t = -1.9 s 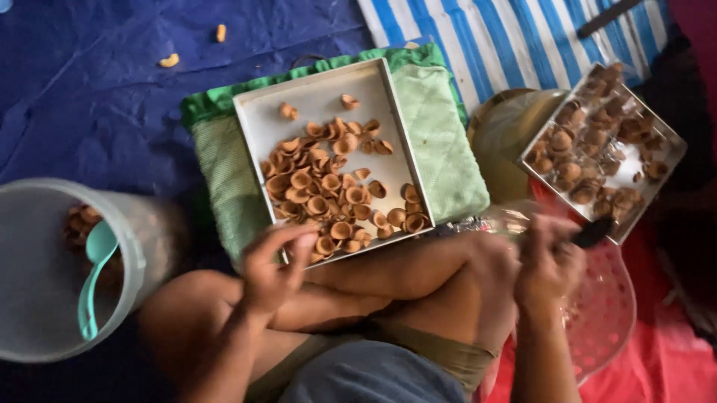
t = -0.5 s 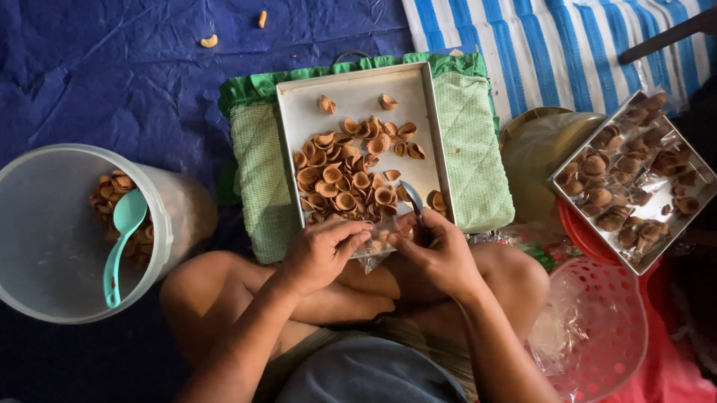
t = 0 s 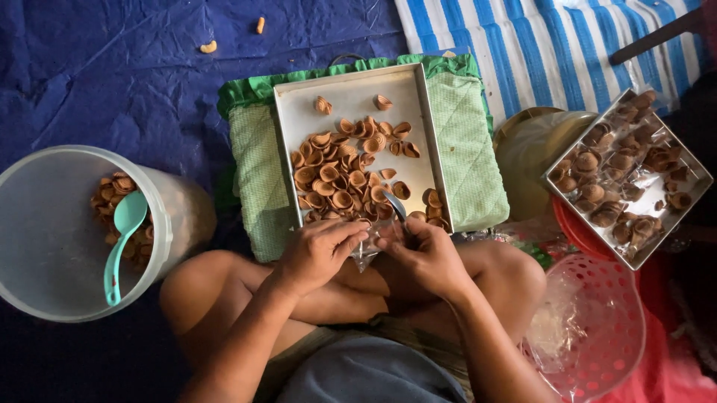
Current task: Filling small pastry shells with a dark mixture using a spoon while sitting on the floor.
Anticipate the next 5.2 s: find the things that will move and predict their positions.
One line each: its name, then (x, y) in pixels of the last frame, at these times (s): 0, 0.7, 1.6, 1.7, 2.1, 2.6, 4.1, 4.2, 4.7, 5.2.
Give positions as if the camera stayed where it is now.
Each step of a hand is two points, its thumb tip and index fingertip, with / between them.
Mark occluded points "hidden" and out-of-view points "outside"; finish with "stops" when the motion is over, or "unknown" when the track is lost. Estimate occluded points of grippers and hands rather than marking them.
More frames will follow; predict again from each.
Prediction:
metal spoon: (399, 212) (405, 250) (367, 296) (365, 288) (371, 243) (345, 251) (377, 195) (381, 194) (427, 203) (367, 203)
small clear plastic bag: (372, 243) (376, 266) (364, 244) (361, 237) (351, 225) (343, 229) (324, 206) (319, 204) (320, 218) (338, 212)
left hand: (363, 234)/(368, 227) (374, 263)/(375, 243) (353, 210)/(368, 204) (357, 210)/(367, 193) (356, 204)/(361, 206) (350, 201)/(357, 216) (304, 181)/(315, 193) (295, 176)/(308, 188) (310, 188)/(320, 195) (328, 189)/(333, 188)
right hand: (378, 245)/(385, 245) (378, 282)/(392, 287) (377, 285)/(360, 252) (368, 281)/(358, 241) (365, 257)/(353, 222) (354, 268)/(343, 243) (393, 210)/(389, 196) (402, 207)/(395, 197) (448, 212)/(444, 207) (371, 206)/(372, 202)

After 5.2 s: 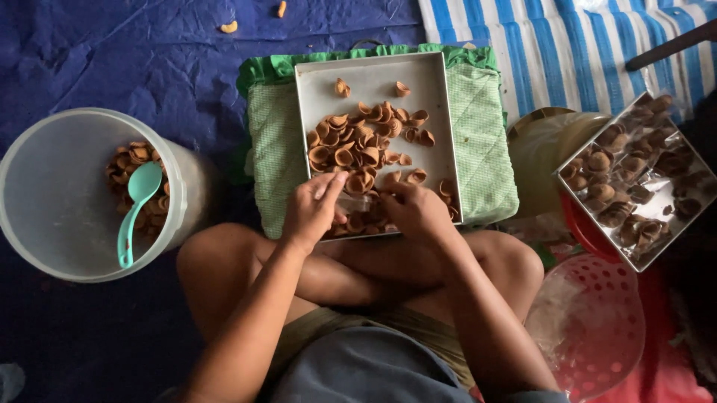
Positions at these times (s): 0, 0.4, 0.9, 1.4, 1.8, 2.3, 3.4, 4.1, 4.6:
metal spoon: (379, 196) (409, 185) (391, 189) (387, 181) (380, 163) (426, 143) (395, 179) (383, 141) (415, 185)
small clear plastic bag: (351, 201) (342, 185) (362, 185) (372, 192) (364, 180) (325, 178) (343, 189) (354, 166) (312, 172)
left hand: (343, 177)/(347, 178) (326, 155)/(334, 161) (351, 157)/(360, 171) (357, 166)/(362, 175) (362, 148)/(367, 160) (307, 150)/(324, 161) (334, 161)/(343, 169) (330, 141)/(353, 156) (282, 141)/(303, 154)
right hand: (383, 199)/(383, 195) (421, 196)/(415, 188) (405, 198)/(404, 192) (395, 193)/(396, 189) (397, 173)/(393, 170) (442, 155)/(436, 144) (413, 185)/(406, 181) (409, 150)/(399, 147) (431, 185)/(430, 187)

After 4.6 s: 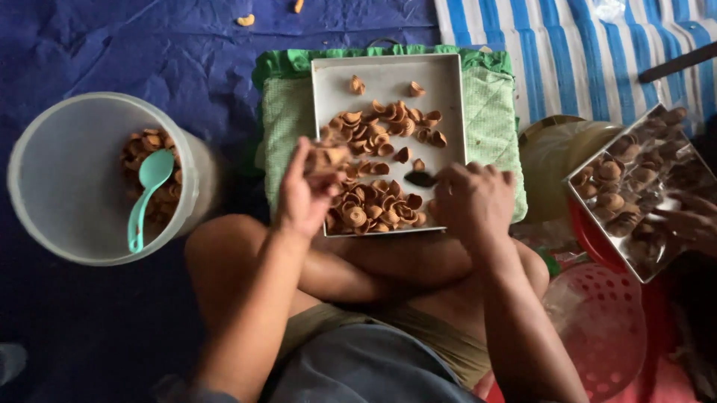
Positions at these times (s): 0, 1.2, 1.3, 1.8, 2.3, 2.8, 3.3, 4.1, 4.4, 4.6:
metal spoon: (428, 180) (399, 169) (396, 168) (399, 145) (403, 153) (566, 167) (671, 238) (714, 154) (685, 125) (667, 116)
small clear plastic bag: (327, 162) (372, 181) (374, 181) (372, 167) (385, 179) (547, 173) (656, 257) (651, 233) hidden hidden
left hand: (300, 131)/(319, 145) (365, 157)/(372, 154) (370, 152)/(373, 152) (351, 137)/(368, 157) (366, 151)/(388, 166) (366, 207)/(370, 170) (300, 206)/(303, 191) (301, 213)/(306, 201) (283, 212)/(287, 201) (280, 212)/(284, 200)
right hand: (444, 181)/(443, 182) (419, 174)/(418, 177) (413, 176)/(412, 176) (429, 157)/(417, 151) (404, 171)/(409, 168) (563, 172)/(562, 172) (697, 256)/(693, 258) (700, 178)/(698, 179) (679, 146)/(682, 151) (677, 142)/(684, 135)

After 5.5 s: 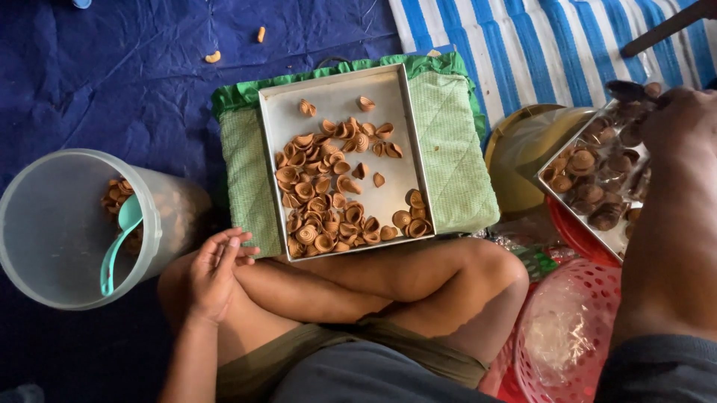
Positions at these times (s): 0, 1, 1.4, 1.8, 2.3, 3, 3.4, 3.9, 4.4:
metal spoon: (634, 93) (555, 290) (552, 303) (559, 308) (610, 304) (433, 253) (377, 251) (354, 236) (350, 238)
small clear plastic bag: hidden hidden hidden (571, 325) (576, 298) (383, 265) (334, 254) (322, 250) (320, 250)
left hand: (234, 244)/(239, 231) (232, 248)/(239, 236) (223, 268)/(230, 253) (233, 276)/(237, 258) (255, 291)/(256, 279) (333, 312)/(322, 261) (318, 249)/(321, 243) (312, 237)/(315, 239) (320, 240)/(323, 236)
right hand: (634, 138)/(659, 111) (543, 301)/(555, 310) (537, 321)/(558, 322) (561, 324)/(564, 323) (606, 316)/(608, 312) (416, 259)/(423, 261) (357, 254)/(357, 248) (329, 244)/(336, 242) (331, 245)/(337, 238)

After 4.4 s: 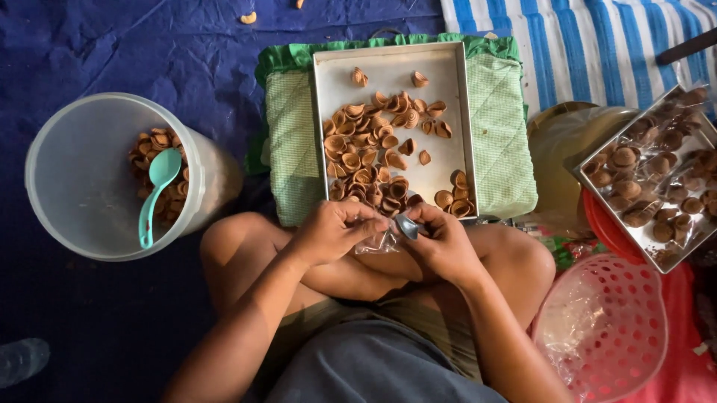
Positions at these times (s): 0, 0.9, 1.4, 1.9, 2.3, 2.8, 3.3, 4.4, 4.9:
metal spoon: (411, 228) (400, 218) (431, 160) (408, 175) (406, 188) (377, 177) (434, 207) (414, 190) (395, 167)
small clear plastic bag: (381, 237) (373, 242) (338, 212) (348, 199) (362, 192) (363, 194) (343, 201) (372, 196) (382, 184)
left hand: (384, 228)/(383, 224) (379, 222)/(381, 221) (314, 190)/(326, 196) (328, 169)/(340, 177) (344, 158)/(354, 170) (348, 158)/(362, 171) (329, 173)/(338, 184) (362, 164)/(373, 177) (367, 147)/(384, 159)
right hand: (391, 234)/(397, 227) (368, 237)/(422, 187) (450, 180)/(444, 164) (425, 188)/(417, 178) (427, 195)/(420, 187) (408, 196)/(396, 183) (455, 216)/(447, 210) (435, 194)/(429, 190) (426, 173)/(415, 170)

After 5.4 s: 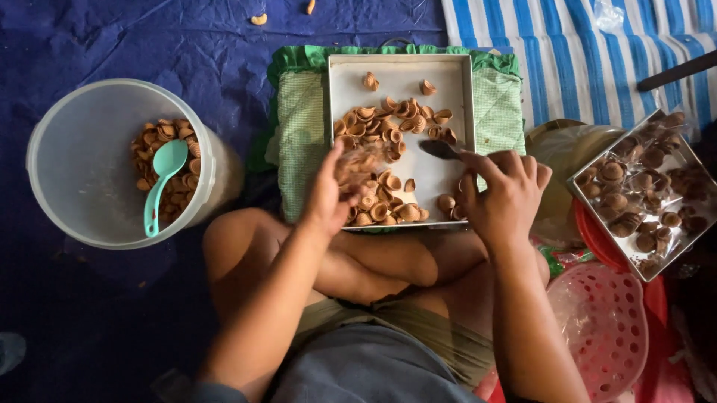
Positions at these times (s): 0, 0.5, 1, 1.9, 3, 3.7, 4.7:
metal spoon: (447, 152) (396, 203) (407, 183) (407, 185) (414, 178) (380, 197) (390, 232)
small clear plastic bag: (356, 170) (340, 195) (359, 191) (379, 199) (388, 202) (382, 207) (381, 199)
left hand: (338, 137)/(359, 151) (322, 167)/(336, 182) (346, 158)/(357, 173) (374, 162)/(382, 178) (417, 199)/(409, 185) (392, 168)/(397, 187) (365, 161)/(384, 172)
right hand: (469, 168)/(463, 162) (400, 192)/(397, 190) (428, 192)/(422, 185) (399, 197)/(410, 183) (400, 204)/(406, 209) (397, 202)/(394, 186) (390, 211)/(397, 197)

